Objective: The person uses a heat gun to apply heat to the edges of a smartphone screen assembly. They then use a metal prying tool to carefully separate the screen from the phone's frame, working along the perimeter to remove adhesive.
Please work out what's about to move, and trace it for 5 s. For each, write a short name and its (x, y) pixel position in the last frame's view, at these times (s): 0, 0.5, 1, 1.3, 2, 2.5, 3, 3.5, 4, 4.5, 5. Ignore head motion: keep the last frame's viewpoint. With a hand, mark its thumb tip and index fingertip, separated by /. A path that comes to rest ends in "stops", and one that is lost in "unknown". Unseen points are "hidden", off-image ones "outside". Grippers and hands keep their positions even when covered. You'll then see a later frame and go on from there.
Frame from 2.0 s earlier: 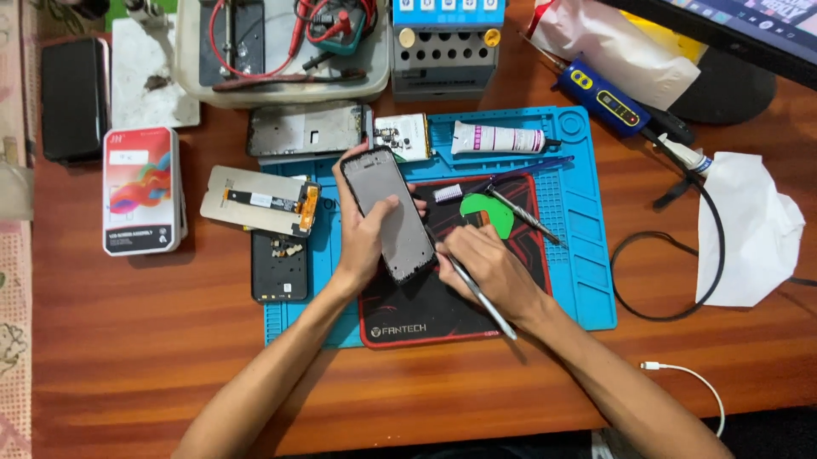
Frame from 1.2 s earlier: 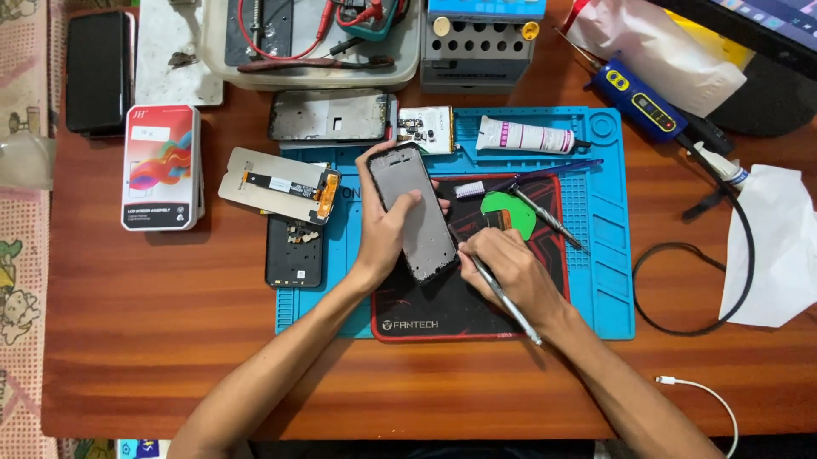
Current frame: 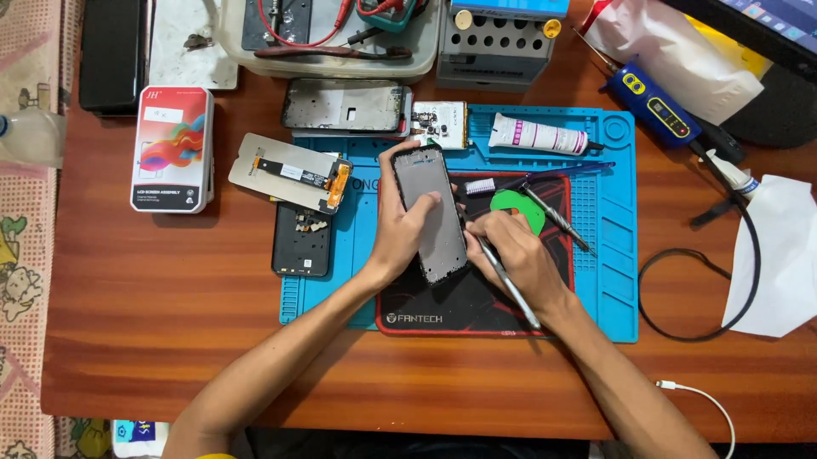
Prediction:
black phone frame with grey inner plate: (430, 214) (430, 216) (430, 216) (414, 202) (404, 199) stops
silver metal prying tool: (507, 283) (510, 289) (509, 287) (513, 286) (508, 305) stops
left hand: (435, 195)/(418, 143) (434, 195)/(418, 142) (436, 196)/(418, 144) (415, 182)/(380, 137) (402, 178)/(359, 140) (406, 173)/(363, 135) (408, 178)/(364, 138) (400, 179)/(360, 139) (409, 174)/(342, 141) (418, 182)/(384, 133) (419, 185)/(385, 134)
right hand: (464, 236)/(471, 234) (469, 242)/(474, 243) (467, 237)/(473, 234) (472, 240)/(476, 235) (476, 261)/(476, 261) (477, 261)/(476, 260) (477, 263)/(476, 263) (473, 261)/(475, 261) (467, 258)/(471, 259) (475, 264)/(478, 266) (470, 262)/(476, 265)

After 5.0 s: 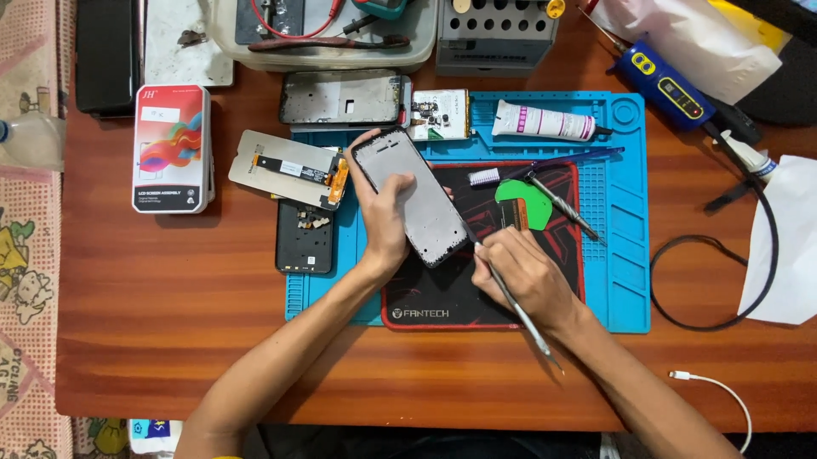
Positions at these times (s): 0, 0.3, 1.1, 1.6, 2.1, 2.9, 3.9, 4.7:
left hand: (423, 179)/(387, 127) (426, 180)/(390, 128) (407, 183)/(379, 138) (409, 184)/(385, 139) (413, 183)/(387, 135) (421, 187)/(398, 134) (413, 185)/(394, 138) (412, 177)/(380, 134)
right hand: (477, 256)/(483, 259) (472, 250)/(478, 251) (477, 253)/(483, 260) (469, 244)/(478, 253) (481, 248)/(487, 254) (475, 250)/(478, 245) (472, 245)/(476, 240) (477, 257)/(478, 254)

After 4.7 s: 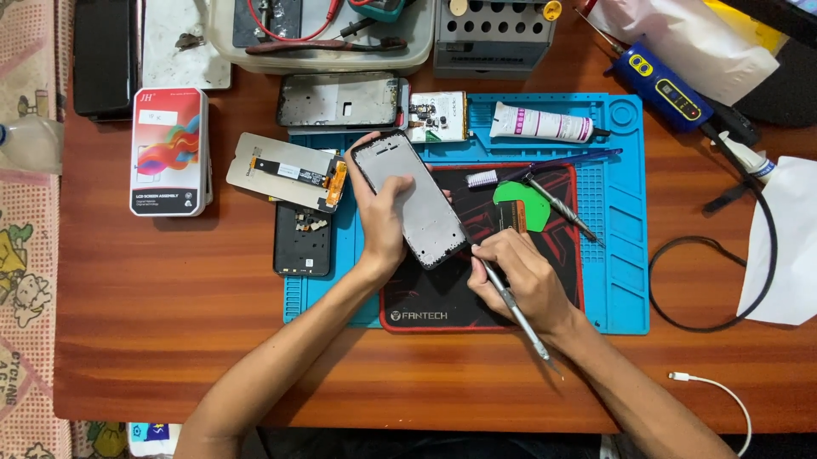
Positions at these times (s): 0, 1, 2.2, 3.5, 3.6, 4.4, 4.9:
black phone frame with grey inner plate: (410, 199) (413, 203) (416, 207) (425, 217) stops
left hand: (408, 178)/(376, 135) (403, 185)/(376, 141) (408, 187)/(384, 142) (428, 204)/(402, 156) stops
right hand: (474, 259)/(475, 255) (467, 249)/(472, 250) (465, 246)/(470, 249) (473, 256)/(477, 259) (469, 253)/(474, 254) (467, 239)/(474, 246) (474, 244)/(479, 249)

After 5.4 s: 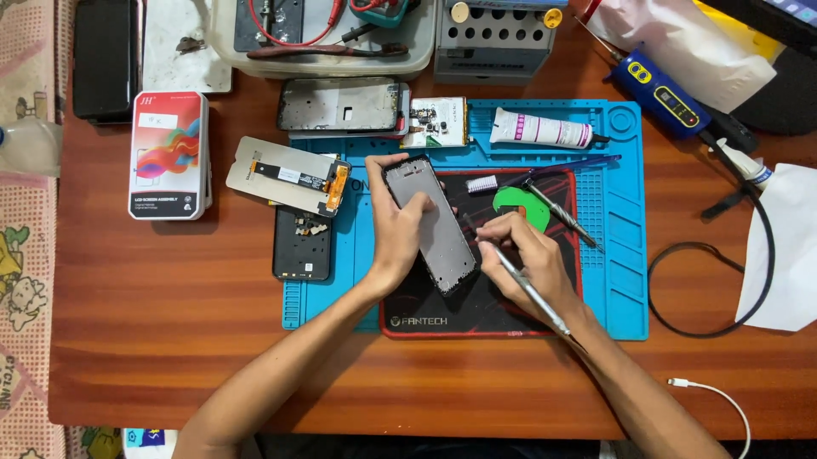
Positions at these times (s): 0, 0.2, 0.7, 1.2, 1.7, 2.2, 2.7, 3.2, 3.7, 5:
silver metal prying tool: (526, 284) (520, 287) (518, 286) (511, 283) (520, 291) (517, 288) (514, 285) (522, 296) (514, 282) (513, 295)
right hand: (482, 245)/(482, 236) (471, 250)/(479, 238) (472, 246)/(477, 240) (465, 238)/(468, 233) (471, 245)/(475, 244) (467, 240)/(473, 240) (467, 239)/(471, 237) (472, 252)/(478, 250) (465, 236)/(471, 237) (468, 243)/(475, 246)

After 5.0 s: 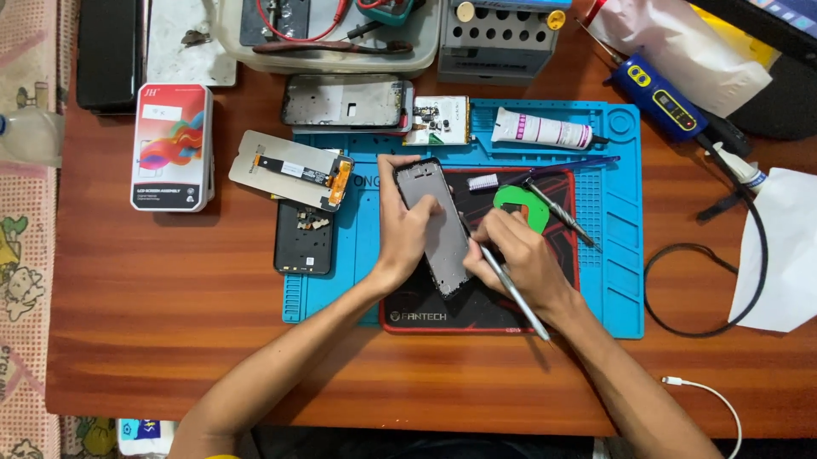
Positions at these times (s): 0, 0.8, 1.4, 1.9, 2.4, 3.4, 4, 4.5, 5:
black phone frame with grey inner plate: (434, 227) (427, 218) (420, 218) (421, 216) (422, 214) (422, 194) (423, 199) stops
silver metal prying tool: (513, 291) (525, 295) (500, 291) (506, 292) (499, 275) (506, 250) stops
left hand: (435, 211)/(421, 164) (423, 205)/(402, 161) (423, 203)/(397, 158) (417, 199)/(390, 156) (418, 196)/(391, 156) (415, 168)/(399, 128) (405, 173)/(392, 140) (411, 171)/(397, 136) (413, 175)/(404, 140)
right hand: (469, 239)/(476, 242) (474, 252)/(478, 249) (467, 246)/(466, 246) (465, 242)/(474, 251) (460, 235)/(468, 233) (465, 215)/(468, 212) stops

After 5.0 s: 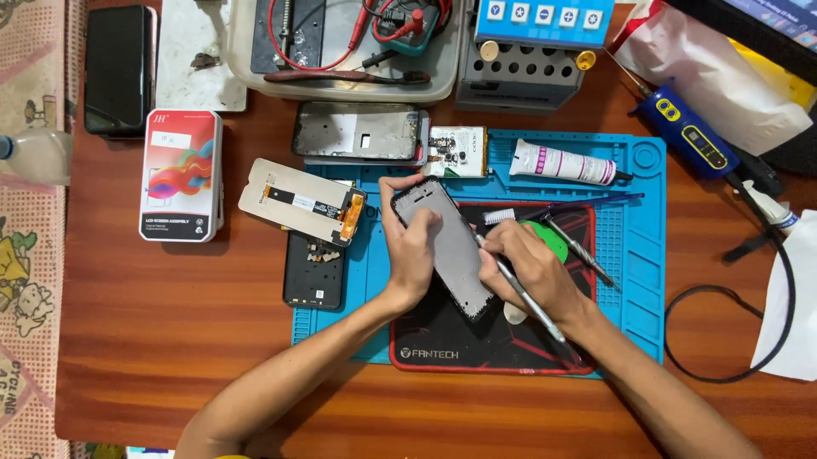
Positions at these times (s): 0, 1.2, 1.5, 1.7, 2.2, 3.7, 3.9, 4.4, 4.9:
silver metal prying tool: (525, 295) (520, 297) (520, 293) (523, 298) (519, 296) (540, 283) (541, 286) (531, 294) (526, 292)
right hand: (480, 251)/(487, 251) (480, 250)/(485, 250) (479, 250)/(485, 250) (479, 255)/(485, 253) (477, 251)/(483, 249) (498, 245)/(499, 236) (493, 248)/(499, 245) (486, 253)/(491, 249) (481, 245)/(485, 244)

